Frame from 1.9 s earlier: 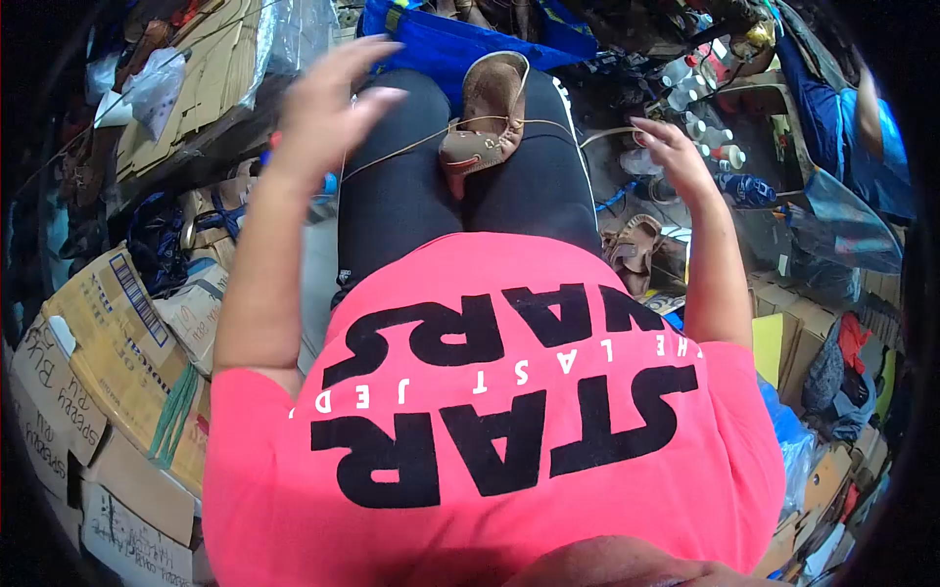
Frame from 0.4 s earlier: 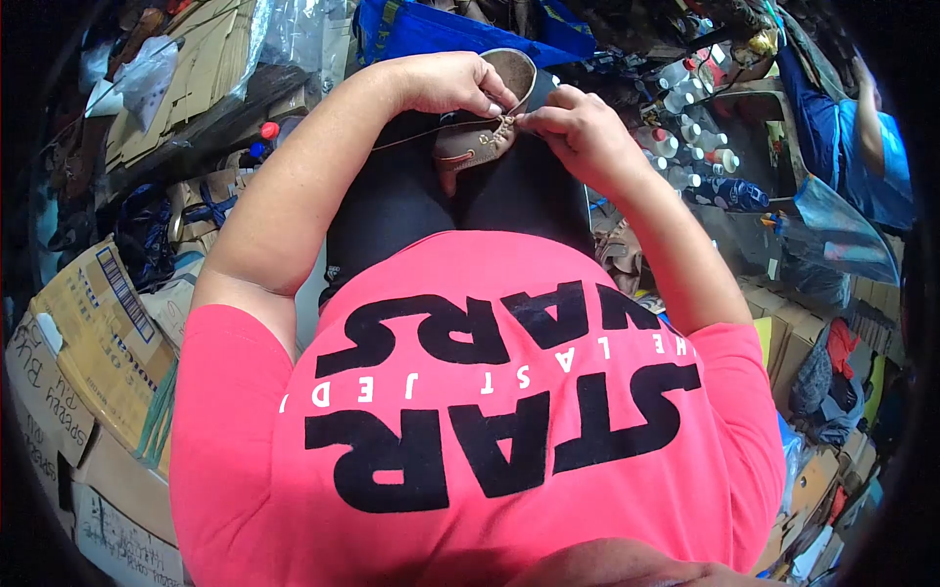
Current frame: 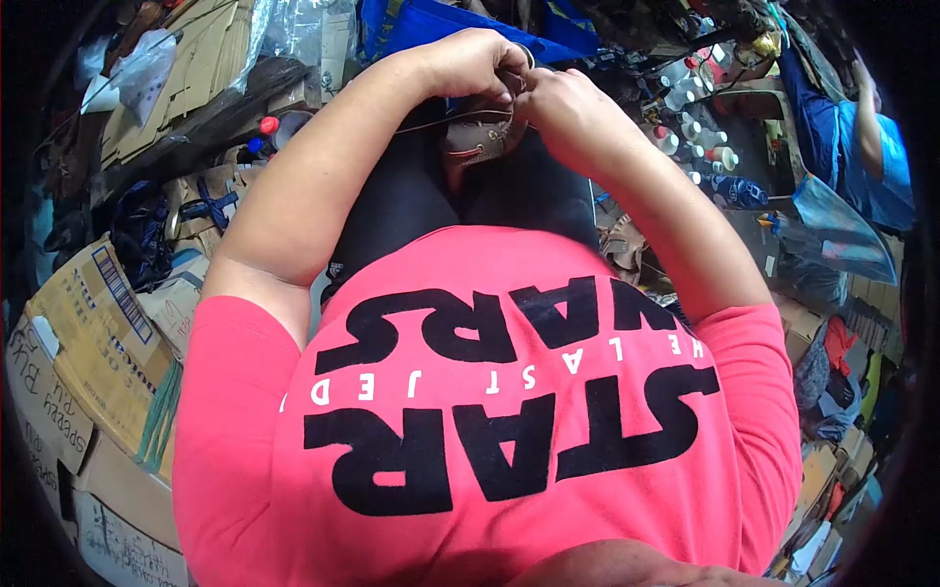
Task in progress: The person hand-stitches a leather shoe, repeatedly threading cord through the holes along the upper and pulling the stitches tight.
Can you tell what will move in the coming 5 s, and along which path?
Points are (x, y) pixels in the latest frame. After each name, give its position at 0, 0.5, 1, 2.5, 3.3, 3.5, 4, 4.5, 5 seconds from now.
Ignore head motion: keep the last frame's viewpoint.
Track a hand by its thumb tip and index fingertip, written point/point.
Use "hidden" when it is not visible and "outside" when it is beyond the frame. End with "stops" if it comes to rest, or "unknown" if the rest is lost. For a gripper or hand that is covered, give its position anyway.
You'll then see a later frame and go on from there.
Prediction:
tan stitching cord: (470, 116) (484, 115) (507, 102) (526, 128) (533, 127) (531, 126) (528, 122) (523, 118) (496, 105)
left hand: (496, 103)/(519, 85) (401, 146)/(403, 125) (368, 5)/(365, 45) (533, 108)/(523, 70) (504, 98)/(518, 92) (502, 98)/(520, 92) (505, 99)/(521, 94) (505, 104)/(520, 89) (434, 96)/(474, 73)
right hand: (534, 116)/(527, 115) (537, 148)/(548, 130) (622, 72)/(613, 102) (529, 138)/(549, 136) (559, 130)/(543, 112) (562, 130)/(545, 112) (550, 125)/(535, 111) (541, 121)/(529, 108) (540, 142)/(526, 124)

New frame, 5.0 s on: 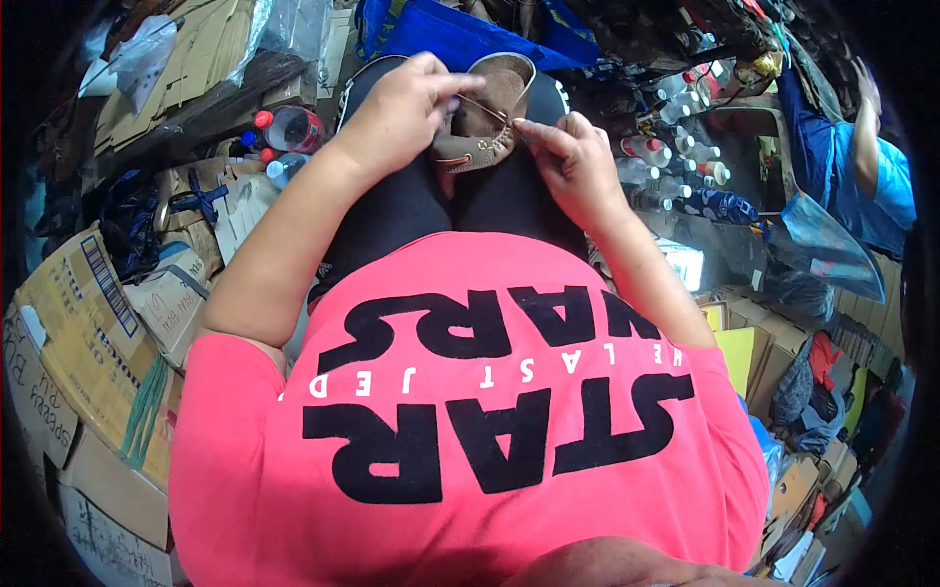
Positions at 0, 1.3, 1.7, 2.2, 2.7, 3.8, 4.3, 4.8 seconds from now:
tan stitching cord: (493, 113) (513, 127) (515, 129) (516, 128) (513, 124) (526, 114) (490, 114) (494, 120)
left hand: (431, 100)/(473, 79) (462, 115)/(486, 111) (465, 115)/(486, 113) (474, 123)/(488, 113) (492, 119)/(489, 108) (485, 116)/(484, 110) (351, 112)/(353, 105) (433, 147)/(430, 133)
right hand: (535, 151)/(521, 133) (566, 135)/(525, 120) (553, 132)/(523, 119) (539, 135)/(523, 113) (519, 117)/(521, 108) (576, 82)/(580, 69) (601, 125)/(598, 120) (534, 148)/(536, 128)

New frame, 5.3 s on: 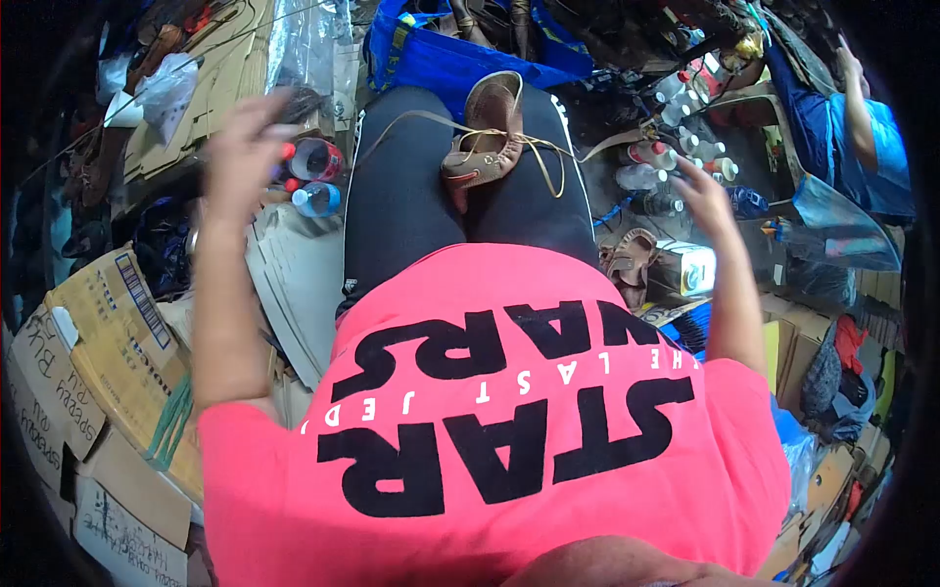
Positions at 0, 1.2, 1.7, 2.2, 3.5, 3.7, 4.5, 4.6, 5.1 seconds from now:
tan stitching cord: (492, 134) (469, 132) (502, 133) (519, 132) (502, 131) (486, 137) (476, 122) (497, 129) (497, 144)
left hand: (286, 131)/(284, 96) (250, 161)/(245, 184) (462, 116)/(462, 66) (510, 128)/(507, 121) (473, 114)/(469, 78) (405, 187)/(400, 185) (323, 69)/(337, 96) (308, 94)/(308, 100) (476, 187)/(474, 157)
right hand: (675, 184)/(675, 159) (584, 132)/(593, 140) (575, 129)/(564, 113) (537, 131)/(530, 122) (523, 113)/(523, 123) (560, 173)/(568, 187) (620, 131)/(603, 140) (630, 159)/(635, 138) (513, 120)/(539, 109)

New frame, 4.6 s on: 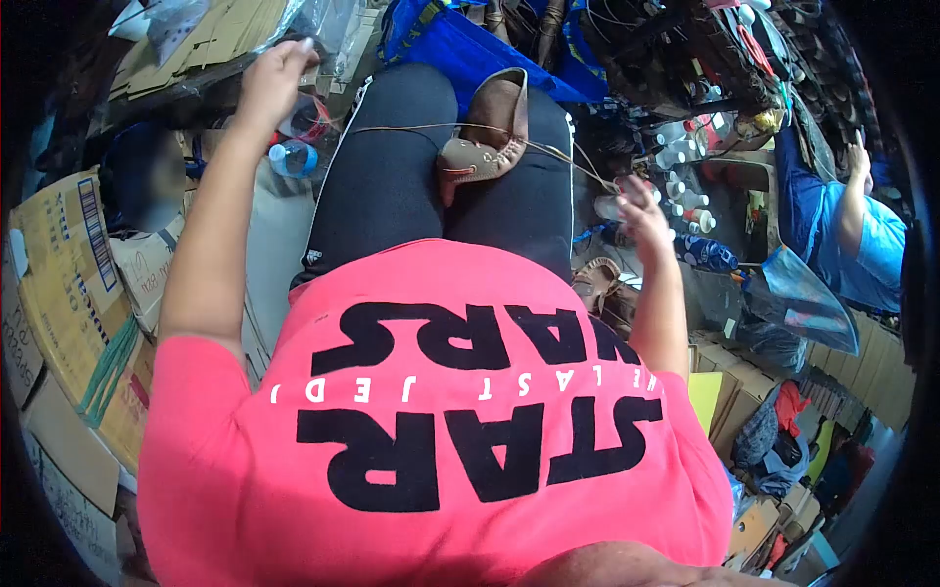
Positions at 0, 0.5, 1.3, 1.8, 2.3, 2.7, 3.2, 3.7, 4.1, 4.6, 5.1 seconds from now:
brown leather shoe: (491, 132) (499, 141) (496, 152) (492, 146) (494, 146) stops
tan stitching cord: (496, 131) (501, 148) (533, 173) (534, 167) (530, 164) (527, 162) (527, 157) (518, 152) (477, 121) (510, 142) (512, 149)
left hand: (321, 46)/(318, 53) (468, 186)/(475, 155) (542, 141)/(543, 109) (518, 125)/(523, 107) (505, 134)/(528, 131) (515, 130)/(531, 134) (510, 138)/(528, 123) (494, 116)/(516, 96) (382, 80)/(385, 73) (471, 136)/(490, 129) (469, 131)/(490, 129)
right hand: (621, 193)/(630, 173) (524, 128)/(552, 123) (539, 186)/(555, 192) (571, 171)/(563, 161) (562, 174)/(548, 157) (555, 167)/(540, 148) (541, 161)/(530, 146) (536, 157)/(529, 142) (534, 181)/(522, 154) (547, 178)/(529, 153) (565, 164)/(533, 147)

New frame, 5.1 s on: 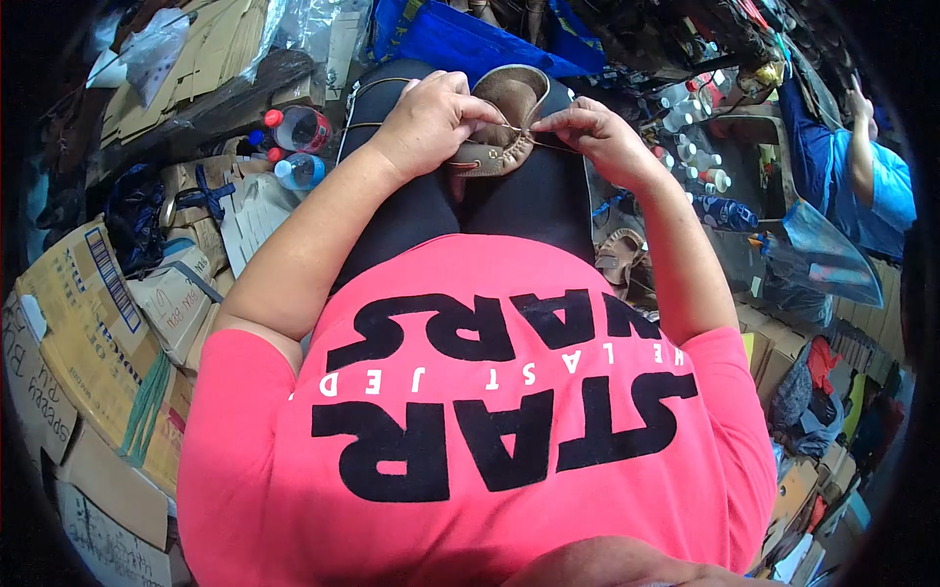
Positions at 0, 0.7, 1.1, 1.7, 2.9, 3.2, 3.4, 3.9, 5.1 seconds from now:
tan stitching cord: (520, 134) (522, 135) (522, 136) (521, 134) (546, 136) (546, 125) (539, 139) (494, 116) (505, 132)
left hand: (473, 121)/(495, 117) (490, 125)/(502, 117) (484, 136)/(494, 123) (515, 131)/(511, 122) (500, 120)/(501, 116) (505, 120)/(504, 114) (501, 122)/(500, 116) (351, 96)/(354, 99) (451, 141)/(448, 127)
right hand: (575, 142)/(541, 128) (563, 143)/(532, 125) (551, 149)/(536, 127) (531, 131)/(531, 121) (589, 155)/(593, 151) (606, 91)/(607, 79) (561, 126)/(563, 122) (626, 107)/(623, 110) (557, 152)/(570, 141)

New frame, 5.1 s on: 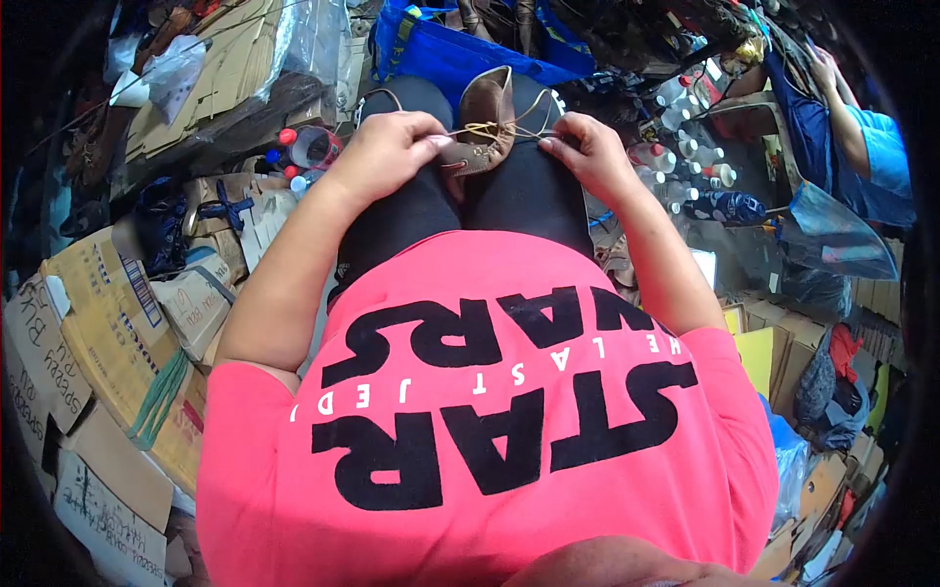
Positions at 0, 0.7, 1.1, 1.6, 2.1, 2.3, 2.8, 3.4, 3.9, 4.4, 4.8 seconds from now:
brown leather shoe: (483, 129) (485, 137) (481, 135) (485, 136) (485, 140) (483, 136) (485, 127) (485, 127) (492, 121) (499, 130) (501, 143)
tan stitching cord: (492, 132) (529, 121) (522, 118) (496, 126) (476, 131) (475, 122) (470, 122) (470, 112) (487, 127) (487, 127) (510, 132)
left hand: (441, 142)/(440, 132) (502, 112)/(503, 75) (506, 124)/(498, 114) (501, 127)/(512, 121) (491, 134)/(511, 128) (494, 108)/(514, 93) (401, 144)/(392, 140) (386, 51)/(375, 88) (484, 183)/(477, 134) (474, 174)/(483, 147) (528, 123)/(525, 95)
right hand: (544, 146)/(556, 136) (562, 110)/(553, 105) (535, 120)/(529, 111) (535, 138)/(524, 129) (521, 137)/(521, 131) (519, 130)/(519, 128) (535, 140)/(548, 130) (616, 90)/(613, 125) (548, 109)/(541, 58) (513, 114)/(534, 111) (522, 145)/(538, 150)

